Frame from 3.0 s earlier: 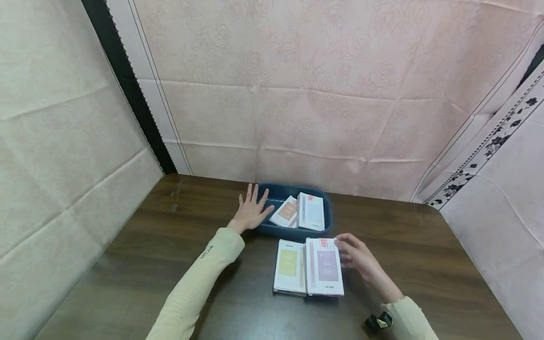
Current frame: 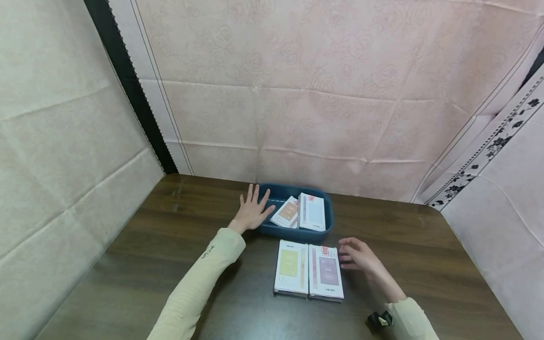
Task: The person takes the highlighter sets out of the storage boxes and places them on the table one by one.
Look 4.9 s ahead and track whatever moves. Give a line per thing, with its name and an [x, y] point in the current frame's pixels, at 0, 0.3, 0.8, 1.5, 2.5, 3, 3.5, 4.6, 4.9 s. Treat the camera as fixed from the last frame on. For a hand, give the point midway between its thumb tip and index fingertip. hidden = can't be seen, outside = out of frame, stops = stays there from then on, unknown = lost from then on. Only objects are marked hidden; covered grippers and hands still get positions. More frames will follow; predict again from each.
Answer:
right hand: [339, 246] [339, 239] [336, 227] [328, 217] [321, 208] [320, 204] [319, 201] stops

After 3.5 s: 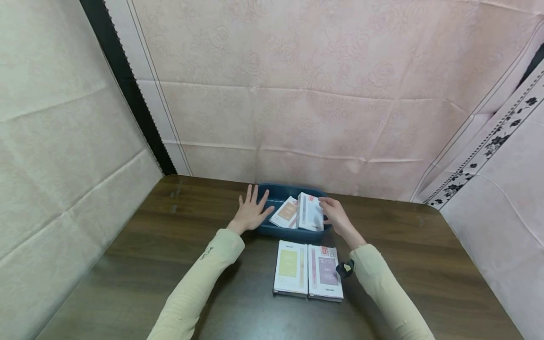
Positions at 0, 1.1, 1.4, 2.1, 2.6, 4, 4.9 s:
light blue highlighter set box: [311, 212] [309, 212] [306, 211] [304, 211] [300, 211] stops
right hand: [318, 201] [318, 198] [317, 198] [314, 203] [310, 206] [305, 210] [306, 205]

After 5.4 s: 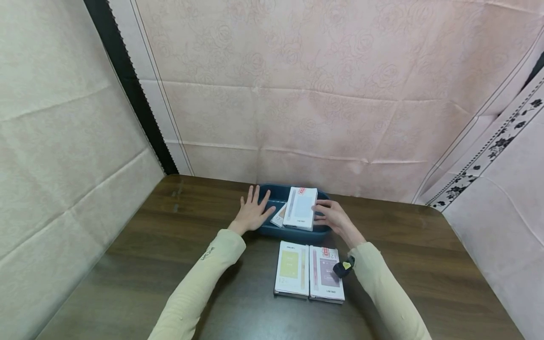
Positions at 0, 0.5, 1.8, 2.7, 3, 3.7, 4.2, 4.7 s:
light blue highlighter set box: [301, 208] [302, 207] [313, 215] [328, 228] [333, 233] [343, 244] [349, 249] [356, 254]
right hand: [312, 204] [314, 202] [325, 210] [341, 222] [345, 226] [354, 237] [361, 242] [368, 246]

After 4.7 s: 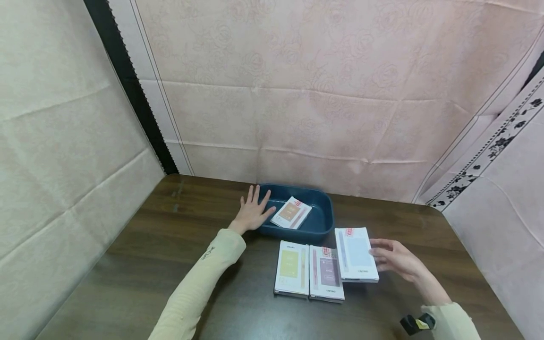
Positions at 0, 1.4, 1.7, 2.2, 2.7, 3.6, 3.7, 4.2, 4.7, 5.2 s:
light blue highlighter set box: [356, 254] [360, 272] [360, 275] [358, 276] stops
right hand: [368, 246] [370, 265] [369, 268] [368, 270] [369, 269] [371, 268] [371, 267] [373, 260] [367, 246] [355, 232]

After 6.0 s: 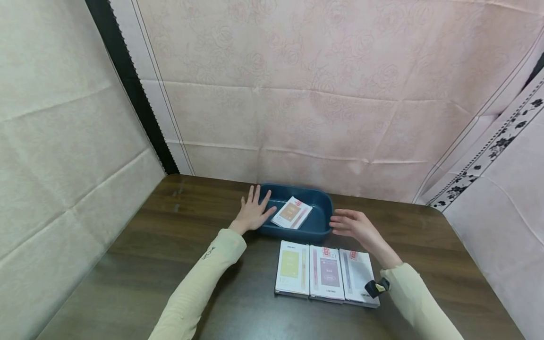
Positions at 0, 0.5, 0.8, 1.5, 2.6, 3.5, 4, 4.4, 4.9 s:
right hand: [335, 214] [323, 207] [318, 203] [314, 200] [309, 199] [308, 198] [308, 197] [307, 197] [305, 202]

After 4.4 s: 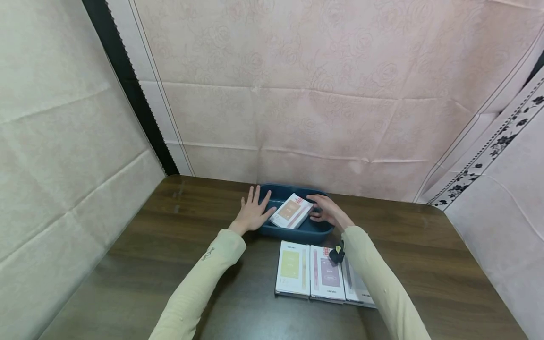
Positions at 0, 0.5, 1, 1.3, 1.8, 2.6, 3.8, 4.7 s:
orange highlighter set box: [292, 212] [291, 211] [290, 209] [290, 208] [290, 207] [293, 207] [306, 205] [319, 204]
right hand: [307, 197] [305, 202] [305, 200] [306, 200] [306, 198] [306, 199] [323, 191] [340, 191]

